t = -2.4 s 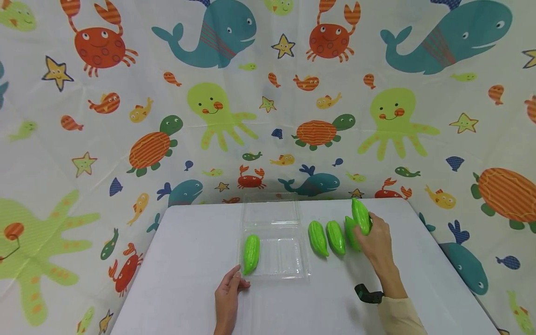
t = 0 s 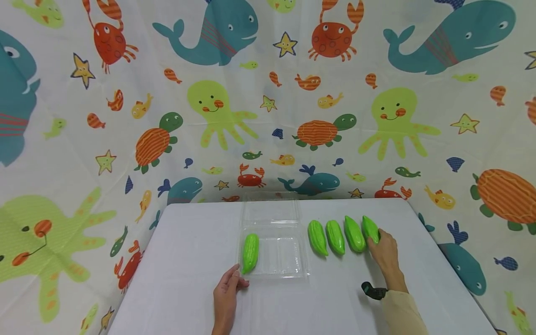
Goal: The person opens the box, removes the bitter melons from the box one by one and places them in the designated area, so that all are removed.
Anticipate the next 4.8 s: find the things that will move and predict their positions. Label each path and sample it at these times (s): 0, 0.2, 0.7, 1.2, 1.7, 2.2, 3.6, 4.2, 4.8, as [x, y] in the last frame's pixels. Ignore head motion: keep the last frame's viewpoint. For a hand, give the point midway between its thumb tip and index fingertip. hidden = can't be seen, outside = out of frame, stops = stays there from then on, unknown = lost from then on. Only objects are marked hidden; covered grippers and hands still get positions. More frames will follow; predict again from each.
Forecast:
right hand: [373, 235] [373, 235] [374, 235] [376, 233] [374, 229] [367, 224] [315, 225] [302, 229] [288, 233]

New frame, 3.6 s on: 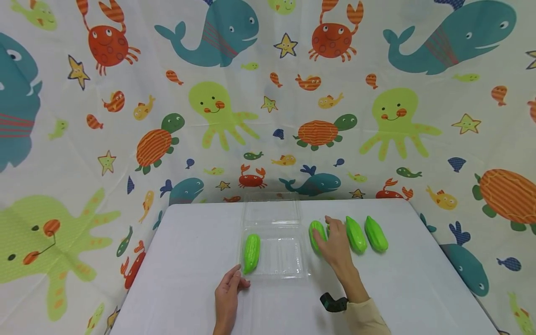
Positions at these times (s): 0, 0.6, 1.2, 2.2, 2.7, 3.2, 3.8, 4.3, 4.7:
right hand: [316, 225] [303, 229] [289, 233] [271, 240] [264, 243] [257, 245] [250, 250] [247, 252] [246, 253]

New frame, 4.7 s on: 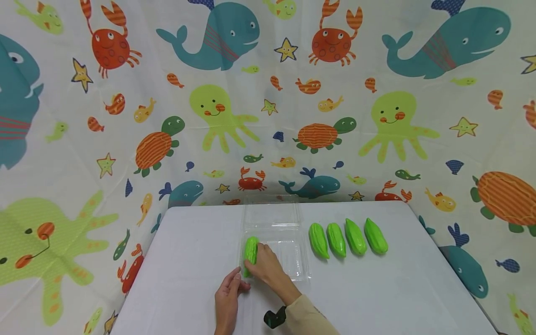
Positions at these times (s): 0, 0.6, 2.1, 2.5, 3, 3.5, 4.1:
green bitter melon: [250, 255] [252, 253] [264, 243] [268, 238] [273, 234] [283, 231] [297, 226]
right hand: [247, 255] [251, 255] [262, 249] [266, 244] [272, 239] [281, 235] [296, 230]

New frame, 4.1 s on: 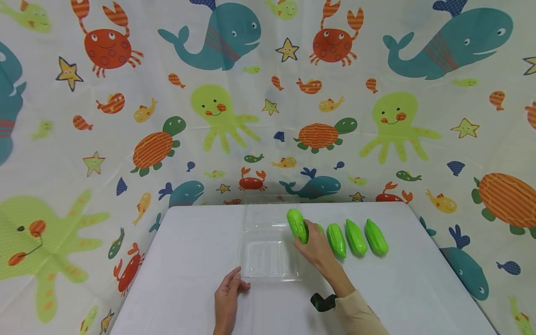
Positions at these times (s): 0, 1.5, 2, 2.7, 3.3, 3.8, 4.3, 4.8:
green bitter melon: [297, 226] [335, 218] [351, 220] [375, 225] [391, 226] [395, 229] [395, 233] [393, 236]
right hand: [296, 230] [334, 222] [352, 224] [377, 230] [393, 234] [397, 238] [398, 243] [398, 243]

